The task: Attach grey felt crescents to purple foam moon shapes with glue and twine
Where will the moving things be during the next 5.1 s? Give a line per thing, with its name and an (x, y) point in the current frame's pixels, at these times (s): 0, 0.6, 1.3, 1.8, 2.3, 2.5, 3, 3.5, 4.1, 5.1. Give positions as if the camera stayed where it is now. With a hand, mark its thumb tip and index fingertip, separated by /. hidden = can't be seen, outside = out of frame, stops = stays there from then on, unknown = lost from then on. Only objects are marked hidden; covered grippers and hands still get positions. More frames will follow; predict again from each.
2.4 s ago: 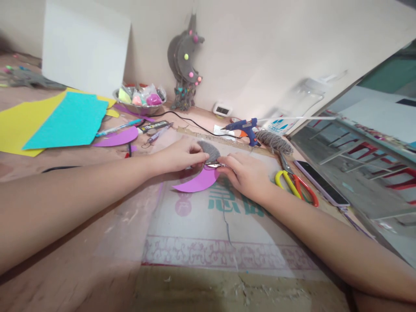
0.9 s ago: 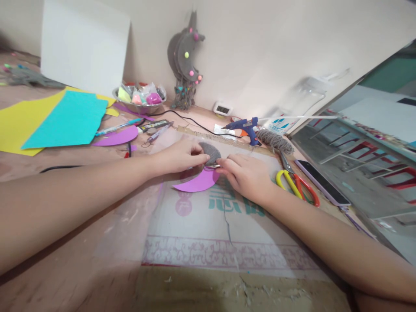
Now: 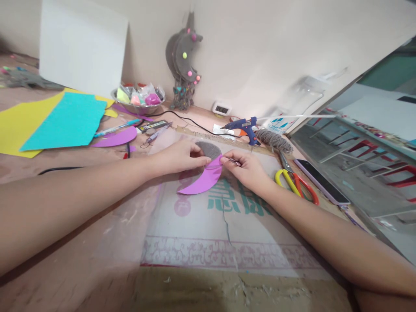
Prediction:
small metal thread snips: (233, 161) (233, 161) (234, 161) (225, 161) (220, 162) stops
right hand: (221, 160)/(221, 165) (221, 161)/(220, 164) (220, 160)/(220, 164) (223, 168)/(220, 152) (222, 165)/(220, 160) stops

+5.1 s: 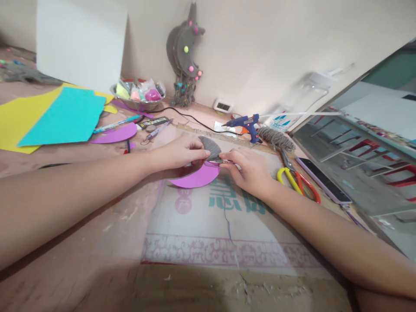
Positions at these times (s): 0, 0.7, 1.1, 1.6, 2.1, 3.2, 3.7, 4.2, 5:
small metal thread snips: (221, 161) (223, 159) (221, 161) (220, 162) (235, 156) (236, 159) stops

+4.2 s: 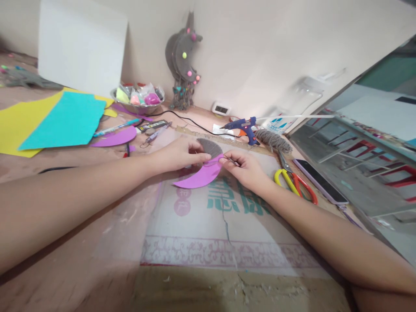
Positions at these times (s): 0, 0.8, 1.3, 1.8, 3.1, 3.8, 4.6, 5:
right hand: (220, 161)/(220, 165) (221, 160)/(222, 165) (221, 159)/(222, 166) (221, 158)/(226, 167) (219, 160)/(224, 169) (221, 157)/(226, 167) (221, 158)/(228, 167) (224, 159)/(224, 155)

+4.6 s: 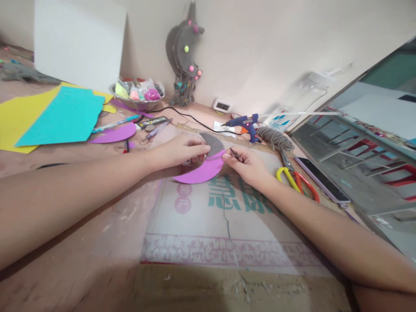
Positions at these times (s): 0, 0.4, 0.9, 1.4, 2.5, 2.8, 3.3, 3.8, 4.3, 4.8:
small metal thread snips: (235, 155) (234, 154) (222, 159) (223, 159) (222, 160) (221, 160) (219, 160) (236, 156) (233, 158) (232, 157)
right hand: (222, 156)/(229, 164) (226, 156)/(226, 152) (223, 163)/(222, 158) (222, 162)/(222, 156) (222, 164)/(222, 156) (220, 164)/(220, 158) (220, 165)/(219, 159) (223, 156)/(224, 162) (221, 158)/(225, 166) (221, 157)/(226, 166)

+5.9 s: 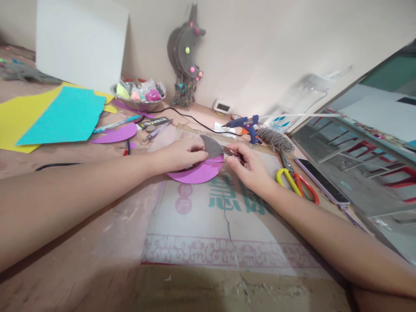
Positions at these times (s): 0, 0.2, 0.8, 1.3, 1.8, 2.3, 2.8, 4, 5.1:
purple foam crescent with grey-covered tip: (204, 169) (205, 168) (202, 171) (201, 173) (201, 176) (200, 175) (200, 176) (199, 181) (198, 175)
small metal thread snips: (234, 154) (234, 159) (233, 159) (232, 160) (230, 163) (229, 164) (230, 163) (231, 166) (236, 161)
left hand: (208, 155)/(199, 162) (210, 155)/(199, 161) (212, 156)/(198, 163) (214, 153)/(201, 163) (213, 163)/(201, 167) (213, 162)/(203, 165) (213, 162)/(202, 167) (213, 167)/(210, 173) (215, 162)/(208, 168)
right hand: (225, 158)/(224, 152) (223, 160)/(223, 163) (221, 159)/(219, 161) (221, 163)/(224, 169) (218, 164)/(221, 170) (218, 167)/(221, 171) (220, 164)/(220, 171) (223, 172)/(224, 177) (229, 163)/(224, 157)

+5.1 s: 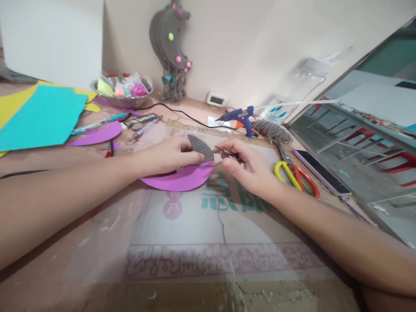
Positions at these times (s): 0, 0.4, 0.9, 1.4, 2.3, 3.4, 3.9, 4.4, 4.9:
small metal thread snips: (229, 156) (223, 153) (221, 154) (220, 156) stops
left hand: (206, 158)/(199, 166) (201, 154)/(191, 162) (202, 154)/(194, 163) (201, 156)/(195, 164) (201, 156)/(191, 164) (202, 156)/(192, 164) (202, 157)/(193, 164) (202, 156)/(197, 164) (203, 157)/(199, 164)

